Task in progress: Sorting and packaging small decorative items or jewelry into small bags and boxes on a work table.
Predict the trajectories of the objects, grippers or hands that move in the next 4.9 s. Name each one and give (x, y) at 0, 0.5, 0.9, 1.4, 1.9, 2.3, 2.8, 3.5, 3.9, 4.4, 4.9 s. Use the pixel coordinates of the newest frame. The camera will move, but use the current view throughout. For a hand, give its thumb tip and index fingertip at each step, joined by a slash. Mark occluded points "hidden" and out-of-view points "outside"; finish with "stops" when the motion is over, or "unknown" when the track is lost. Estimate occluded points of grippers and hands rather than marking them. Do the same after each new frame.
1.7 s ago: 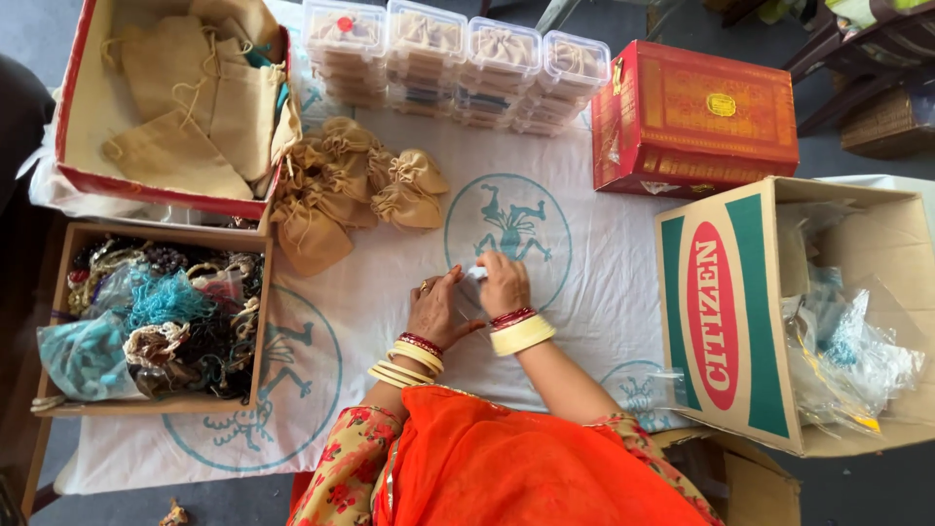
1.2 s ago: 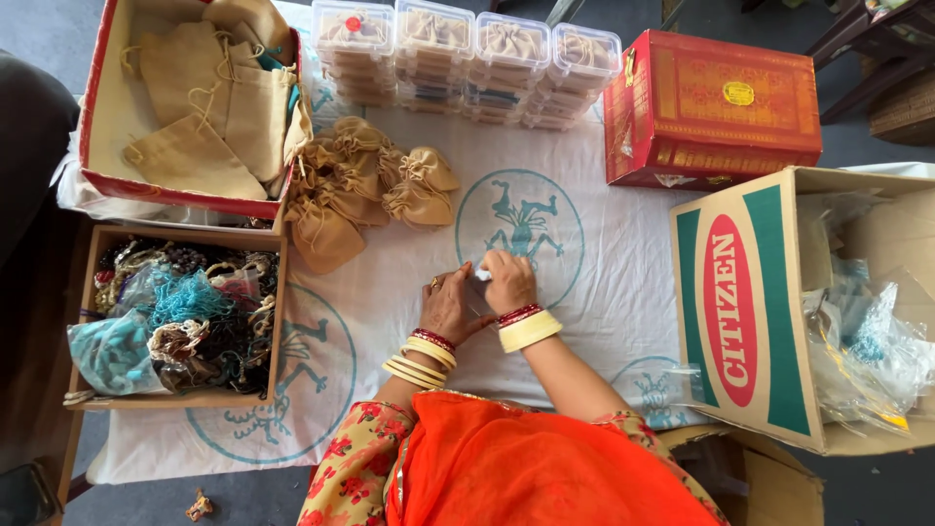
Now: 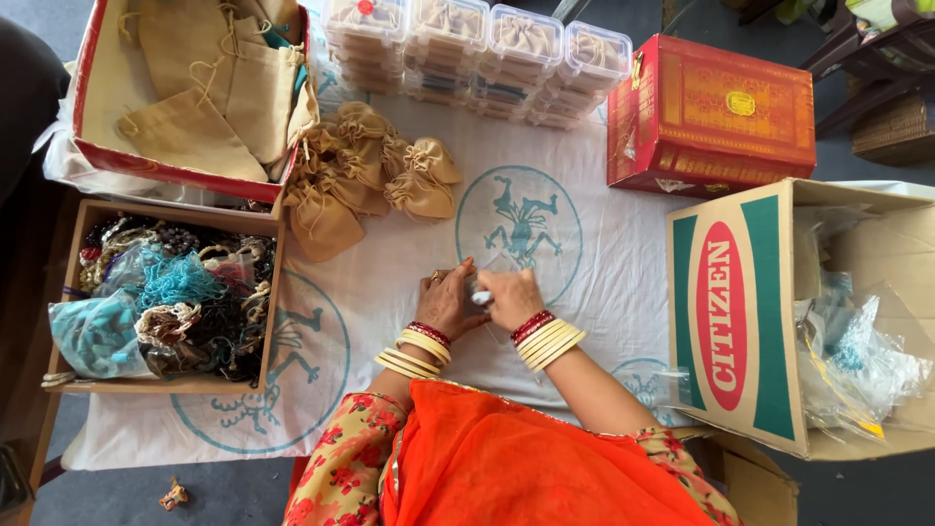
white wiping cloth: (482, 297) (484, 293) (477, 299) (471, 296) (535, 291) (505, 331) (508, 323) (514, 285) (529, 286) (529, 280) (523, 278)
left hand: (485, 317)/(467, 257) (486, 320)/(469, 261) (483, 319)/(467, 263) (482, 319)/(468, 265) (480, 316)/(472, 271) (484, 313)/(483, 285) (487, 313)/(486, 294) (483, 329)/(483, 301) (482, 324)/(483, 302) (482, 319)/(482, 309) (480, 313)/(477, 299)
right hand: (484, 294)/(484, 289) (491, 295)/(483, 288) (484, 296)/(477, 290) (477, 295)/(470, 284) (537, 297)/(537, 282) (520, 337)/(507, 325) (509, 327)/(511, 314) (518, 290)/(524, 274) (527, 294)/(532, 281) (529, 287)/(529, 273) (524, 284)/(529, 271)

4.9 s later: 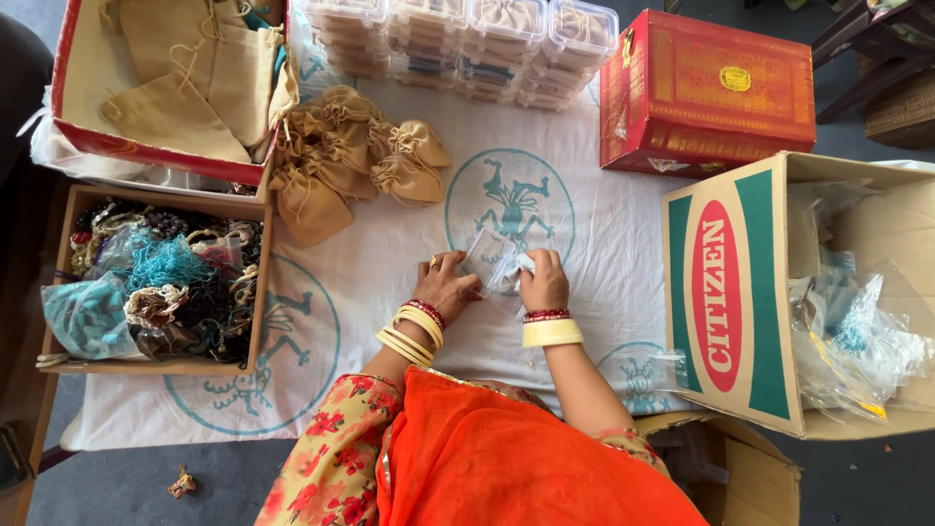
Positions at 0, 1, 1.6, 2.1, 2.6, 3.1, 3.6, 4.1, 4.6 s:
white wiping cloth: (519, 264) (518, 263) (501, 285) (501, 288) (571, 321) (565, 319) (560, 287) (490, 285) (496, 286)
left hand: (477, 301)/(473, 287) (486, 311)/(472, 287) (483, 309)/(471, 286) (483, 305)/(469, 285) (493, 322)/(489, 281) (512, 293)/(510, 282) (492, 280)/(475, 238) (484, 288)/(468, 238) (482, 289)/(471, 246)
right hand: (520, 270)/(524, 257) (514, 271)/(519, 258) (502, 288)/(505, 275) (505, 289)/(504, 275) (583, 320)/(586, 313) (569, 316)/(573, 308) (566, 285)/(575, 279) (500, 287)/(485, 274) (505, 286)/(492, 275)

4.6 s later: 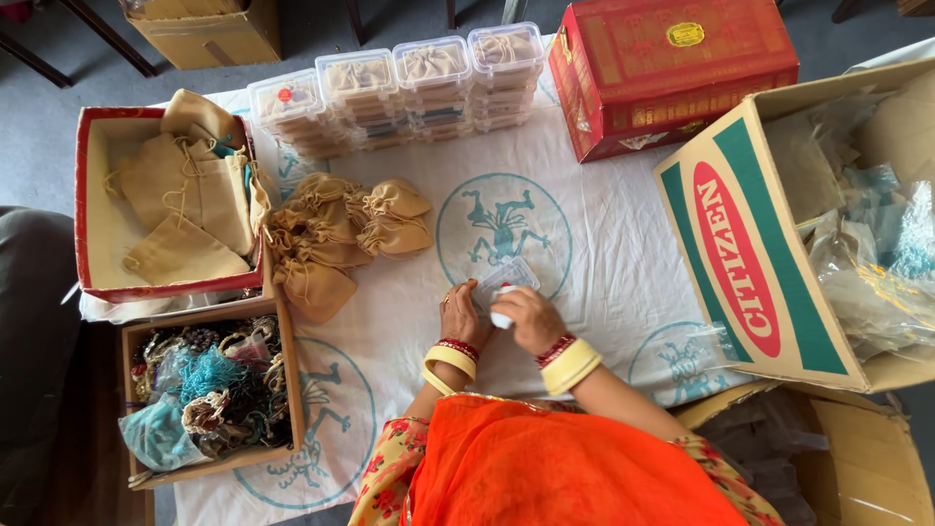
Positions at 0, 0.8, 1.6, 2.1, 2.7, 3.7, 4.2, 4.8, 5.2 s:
clear plastic box with red sticker: (505, 282) (490, 291) (498, 291) (499, 293) (497, 296) (490, 296) (507, 293) (492, 316) (493, 307)
white wiping cloth: (503, 314) (485, 290) (520, 297) (522, 294) (505, 279) (487, 285) (552, 314) (538, 304) (495, 323)
right hand: (512, 311)/(495, 305) (500, 287)/(483, 278) (531, 296)/(516, 284) (530, 293)/(517, 283) (518, 279)/(502, 267) (499, 281)/(486, 275) (555, 321)/(550, 305) (545, 301)/(544, 285) (507, 322)/(496, 312)

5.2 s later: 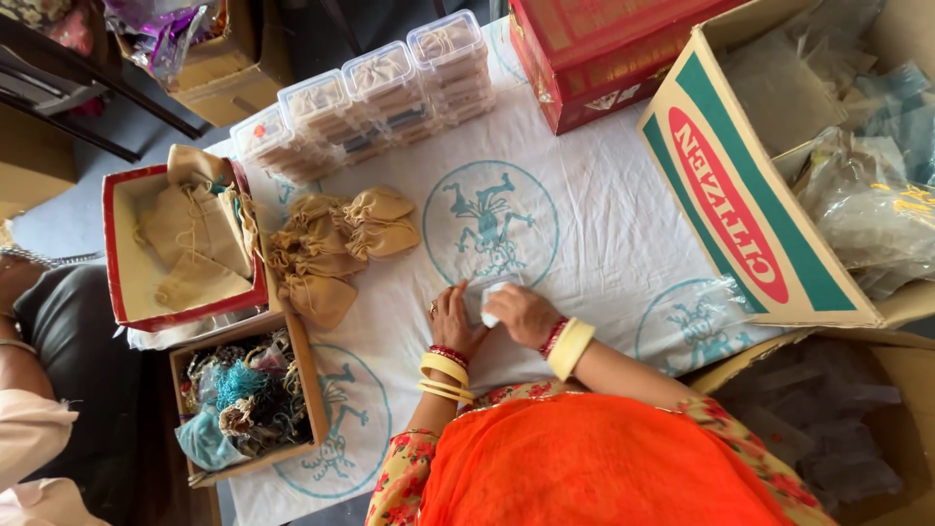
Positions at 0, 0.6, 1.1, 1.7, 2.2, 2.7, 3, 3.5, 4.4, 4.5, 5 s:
clear plastic box with red sticker: (492, 298) (487, 284) (486, 277) (478, 290) (472, 294) (483, 274) (477, 291) (475, 293) (474, 292) (470, 295) (481, 285)
white wiping cloth: (491, 313) (493, 297) (496, 289) (475, 277) (461, 283) (453, 302) (465, 286) (471, 282) (476, 273) (457, 284) (511, 263)
right hand: (504, 309)/(491, 302) (504, 298)/(489, 293) (502, 296)/(492, 291) (485, 280)/(473, 273) (472, 283)/(456, 277) (471, 296)/(452, 289) (475, 289)/(464, 287) (480, 278)/(470, 278) (486, 274)/(478, 271) (467, 279)/(457, 278) (515, 262)/(503, 259)

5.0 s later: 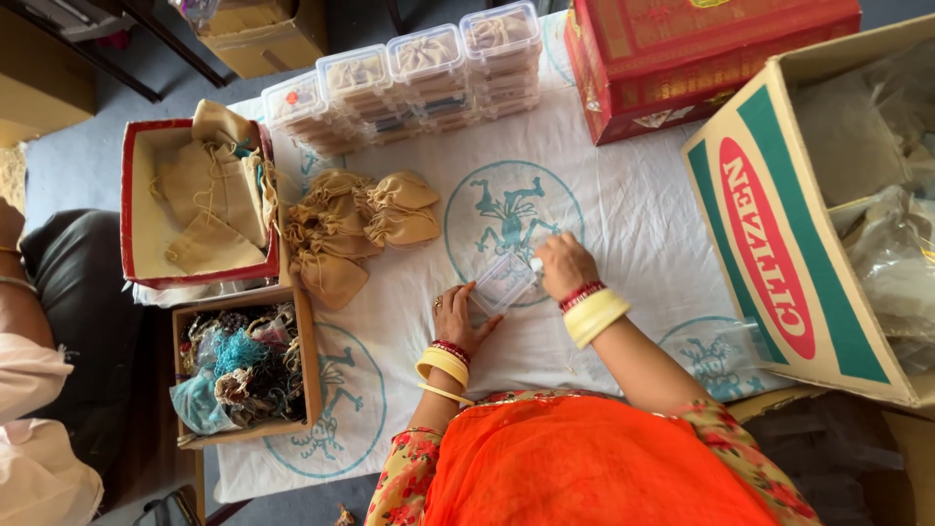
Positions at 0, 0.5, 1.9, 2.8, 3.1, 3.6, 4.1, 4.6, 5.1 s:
clear plastic box with red sticker: (503, 282) (504, 293) (571, 277) (553, 274) (535, 275) (544, 275) (551, 303) (557, 319) (552, 309)
white wiping cloth: (538, 264) (498, 265) (585, 288) (559, 258) (515, 280) (588, 266) (585, 305) (580, 312) (583, 313)
left hand: (498, 318)/(471, 284) (499, 319)/(470, 284) (551, 307)/(545, 271) (532, 298)/(526, 244) (523, 289)/(516, 243) (529, 294)/(507, 247) (517, 305)/(520, 278) (538, 319)/(526, 298) (534, 321)/(491, 276)
right hand: (541, 264)/(530, 260) (510, 271)/(498, 266) (606, 287)/(586, 263) (569, 265)/(565, 248) (527, 277)/(520, 270) (595, 268)/(594, 264) (564, 305)/(566, 279) (565, 320)/(569, 303) (562, 307)/(569, 307)

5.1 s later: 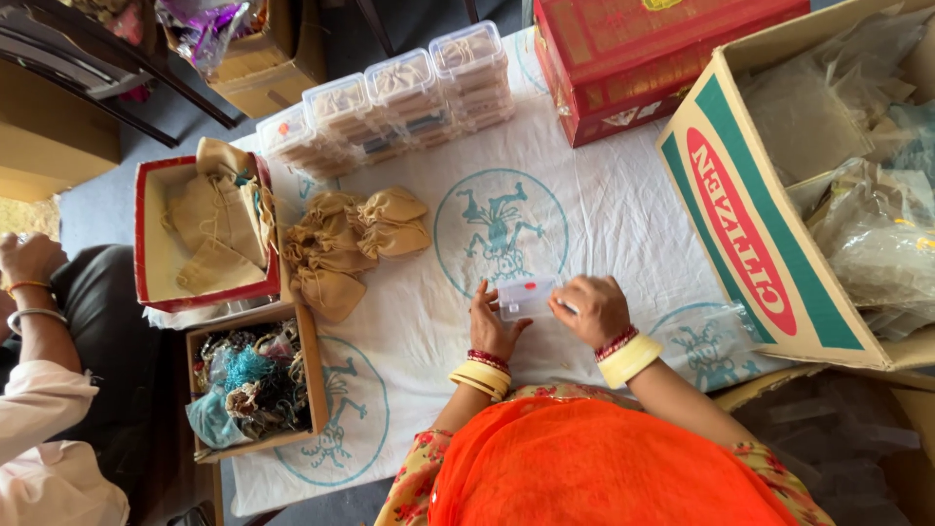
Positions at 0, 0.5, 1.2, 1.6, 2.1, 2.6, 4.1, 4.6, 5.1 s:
white wiping cloth: (573, 307) (589, 281) (611, 247) stops
filled beige drawstring pouch: (394, 238) (394, 238) (393, 245) (433, 261) (531, 273) (536, 301) (532, 315) stops
left hand: (531, 322)/(484, 282) (527, 327)/(513, 306) (397, 252)/(391, 245) (426, 264)/(399, 257) (516, 290)/(513, 274) (536, 333)/(524, 305) (503, 332)/(519, 299) (522, 343)/(520, 311) (521, 343)/(521, 313)
right hand: (551, 303)/(558, 302) (549, 268)/(549, 252) (612, 271)/(630, 244) (578, 281)/(586, 256) (538, 287)/(547, 245) (554, 332)/(547, 305) (560, 326)/(539, 294) (561, 338)/(543, 308) (560, 337)/(544, 308)

